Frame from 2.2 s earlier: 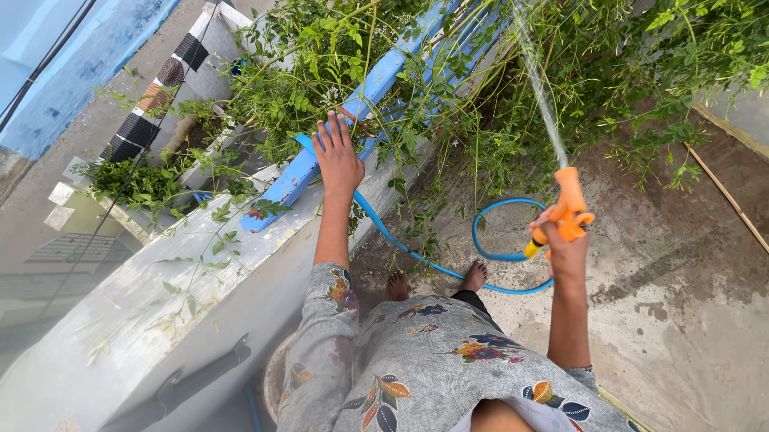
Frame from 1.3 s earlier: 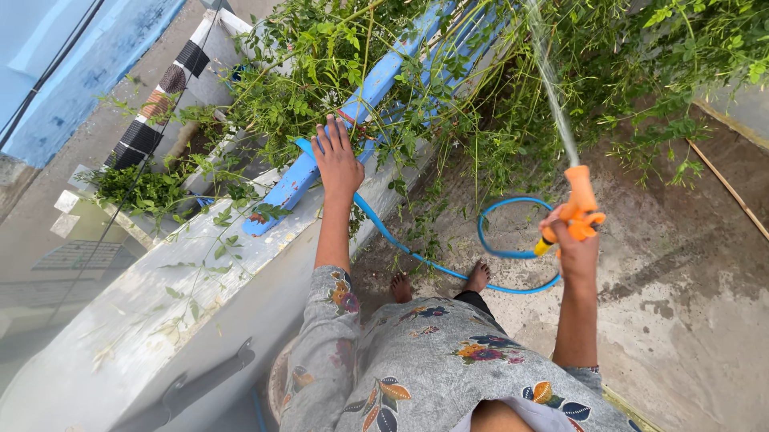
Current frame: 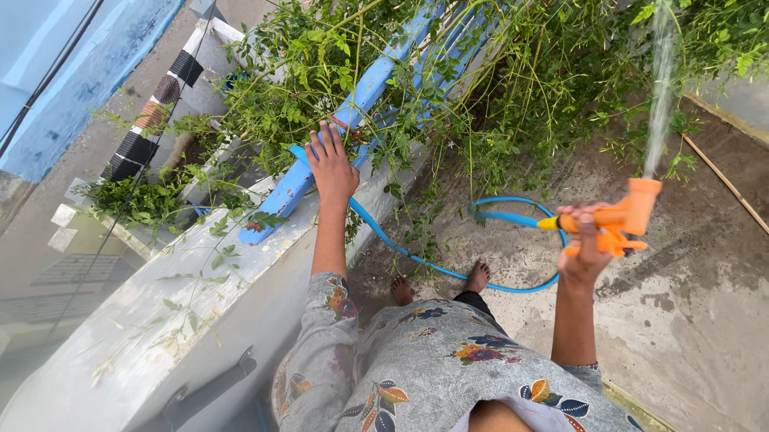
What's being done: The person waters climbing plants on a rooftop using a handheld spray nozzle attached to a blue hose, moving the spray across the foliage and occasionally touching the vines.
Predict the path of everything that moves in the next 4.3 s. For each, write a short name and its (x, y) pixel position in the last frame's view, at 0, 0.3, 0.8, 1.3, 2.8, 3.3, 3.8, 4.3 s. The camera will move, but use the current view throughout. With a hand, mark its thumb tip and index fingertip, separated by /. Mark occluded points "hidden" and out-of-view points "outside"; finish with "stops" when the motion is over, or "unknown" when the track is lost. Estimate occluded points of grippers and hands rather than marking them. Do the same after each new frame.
orange spray nozzle: (620, 218) (642, 228) (627, 229) (621, 229) (627, 228) (610, 226) (620, 224) (598, 222)
right hand: (581, 215)/(595, 205) (607, 222)/(618, 217) (591, 225)/(601, 219) (585, 224)/(596, 218) (592, 221)/(601, 218) (576, 223)/(587, 219) (586, 220)/(597, 217) (564, 222)/(573, 217)

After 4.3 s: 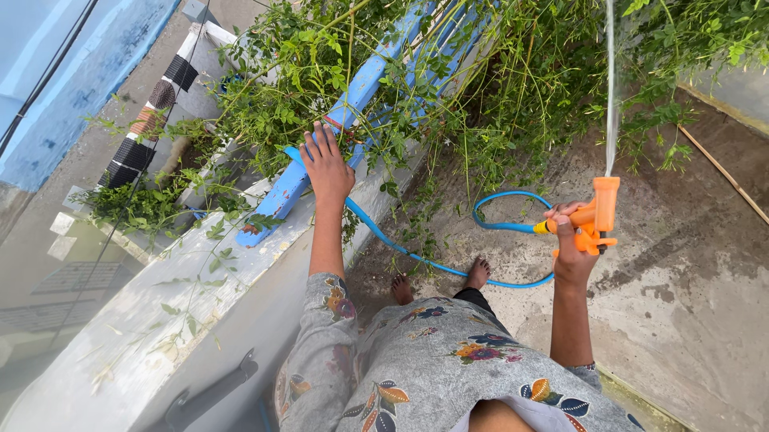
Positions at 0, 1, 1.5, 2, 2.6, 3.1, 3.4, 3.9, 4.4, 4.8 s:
orange spray nozzle: (595, 216) (607, 221) (587, 220) (600, 222) (603, 213) (571, 216) (546, 214) (479, 228) (448, 260) (451, 260)
blue garden hose: (515, 286) (515, 287) (513, 286) (514, 286) (514, 285) (510, 290) (509, 287) (552, 275) stops
right hand: (561, 217)/(570, 212) (573, 218)/(583, 215) (552, 224)/(562, 219) (567, 219)/(576, 216) (567, 216)/(577, 213) (546, 220)/(552, 217) (524, 226)/(527, 224) (471, 248)/(473, 243) (451, 277)/(453, 268) (453, 278)/(457, 269)

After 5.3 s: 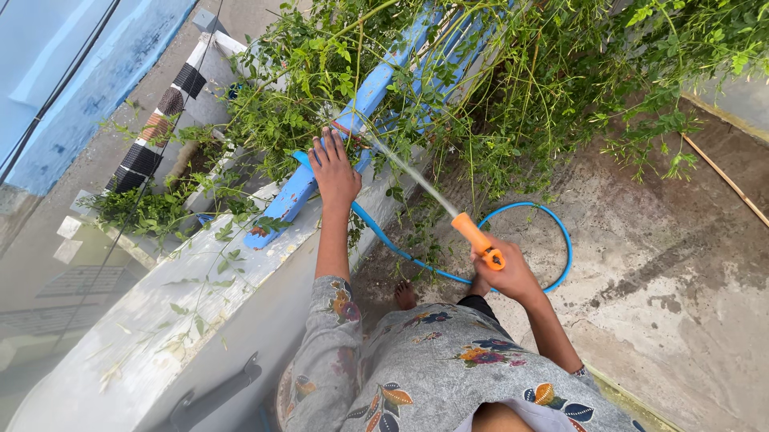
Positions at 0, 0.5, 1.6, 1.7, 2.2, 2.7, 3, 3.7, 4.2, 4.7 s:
orange spray nozzle: (478, 240) (543, 218) (459, 273) (466, 267) (581, 236) (552, 224) (469, 254) (616, 241) (548, 223) (663, 249)
blue garden hose: (559, 281) (515, 293) (551, 284) (551, 285) (517, 293) (514, 295) (555, 288) (520, 297) (515, 295) (517, 307)
left hand: (351, 171)/(333, 133) (350, 170)/(332, 132) (351, 172)/(329, 134) (352, 172)/(329, 134) (349, 171)/(330, 134) (348, 173)/(331, 135) (350, 173)/(331, 136) (348, 174)/(330, 136) (348, 175)/(329, 138) (335, 174)/(327, 139)
right hand: (472, 260)/(474, 256) (518, 229)/(521, 228) (459, 288)/(460, 277) (463, 283)/(464, 275) (546, 233)/(552, 229) (528, 233)/(533, 230) (468, 275)/(468, 267) (578, 234)/(587, 230) (528, 233)/(529, 233) (630, 242)/(642, 236)

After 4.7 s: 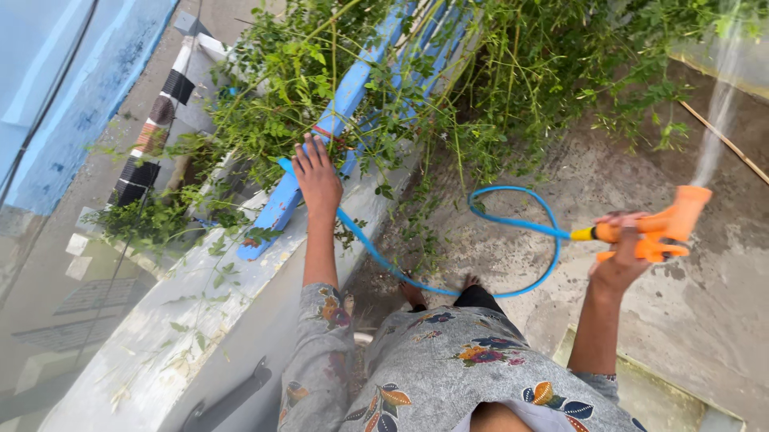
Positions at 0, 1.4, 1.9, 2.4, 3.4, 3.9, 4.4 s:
orange spray nozzle: (657, 226) (739, 249) outside outside outside (746, 233) outside
blue garden hose: (514, 293) (638, 336) (696, 370) (663, 352) stops
left hand: (325, 171)/(314, 136) (671, 279)/(673, 239) outside/(765, 196) (720, 273)/(703, 214) (706, 288)/(716, 228) (694, 289)/(690, 218) (707, 284)/(702, 235)
right hand: (624, 221)/(636, 213) (703, 253)/(719, 237) outside (741, 217)/(760, 201) (765, 237)/outside (708, 243)/(727, 223) (747, 237)/outside

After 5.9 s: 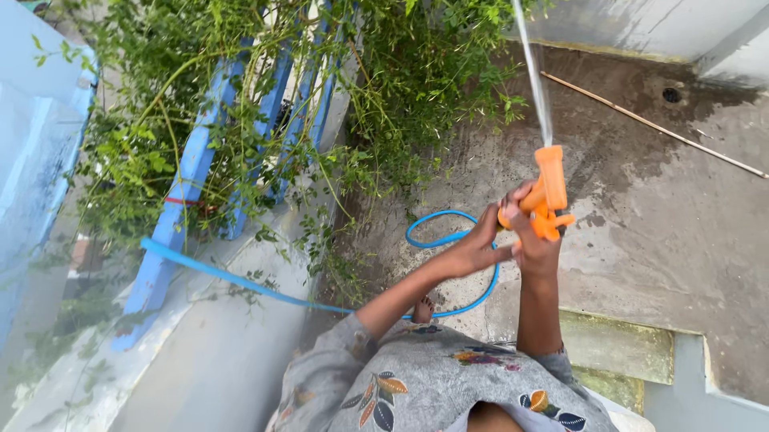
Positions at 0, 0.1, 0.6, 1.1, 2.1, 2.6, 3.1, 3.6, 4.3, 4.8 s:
orange spray nozzle: (546, 194) (546, 191) (527, 195) (516, 189) (700, 225) (738, 256) (571, 234) (552, 211) (522, 179) (593, 176)
blue garden hose: (478, 301) (479, 303) (483, 305) (482, 309) (492, 313) (488, 304) (475, 301) (473, 298) (477, 297) (493, 298)
left hand: (521, 250)/(510, 200) (519, 247)/(510, 207) (506, 253)/(498, 202) (495, 248)/(490, 210) (449, 213)/(444, 187) (446, 216)/(427, 178) (440, 218)/(444, 197) (416, 207)/(409, 183) (417, 207)/(405, 181) (423, 214)/(422, 191)
right hand: (512, 214)/(524, 197) (509, 208)/(521, 193) (500, 209)/(509, 198) (487, 205)/(495, 196) (661, 220)/(677, 216) (702, 240)/(717, 241) (547, 237)/(552, 229) (519, 216)/(527, 209) (484, 195)/(492, 187) (560, 177)/(570, 174)

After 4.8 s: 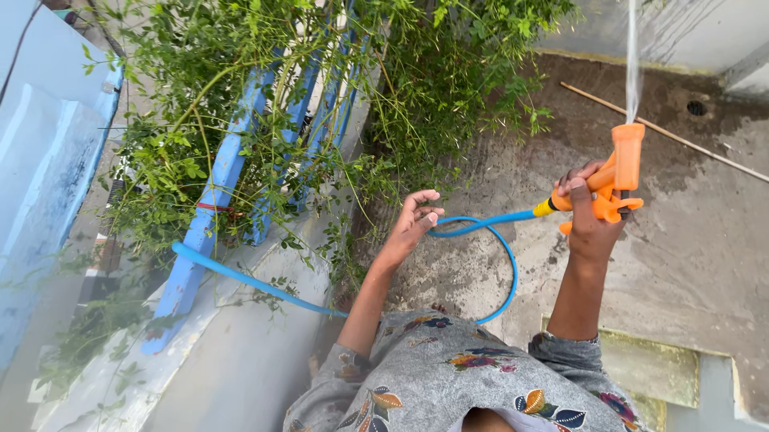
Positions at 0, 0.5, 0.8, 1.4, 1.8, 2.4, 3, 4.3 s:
orange spray nozzle: (610, 176) (512, 234) (511, 199) (523, 202) (601, 189) (544, 130) (522, 185) (549, 191)
blue garden hose: (507, 302) (492, 317) (509, 317) (510, 314) (519, 308) (517, 307) (494, 309) (498, 309)
left hand: (435, 217)/(433, 193) (463, 230)/(450, 189) (475, 219)/(478, 190) (486, 232)/(493, 200) (441, 187)/(417, 160) (421, 198)/(411, 176) (406, 214)/(402, 197) (455, 256)/(460, 245)
right hand: (575, 178)/(586, 175) (490, 237)/(492, 234) (485, 214)/(490, 209) (498, 206)/(503, 201) (566, 189)/(575, 186) (513, 148)/(519, 147) (497, 197)/(501, 194) (523, 208)/(529, 203)

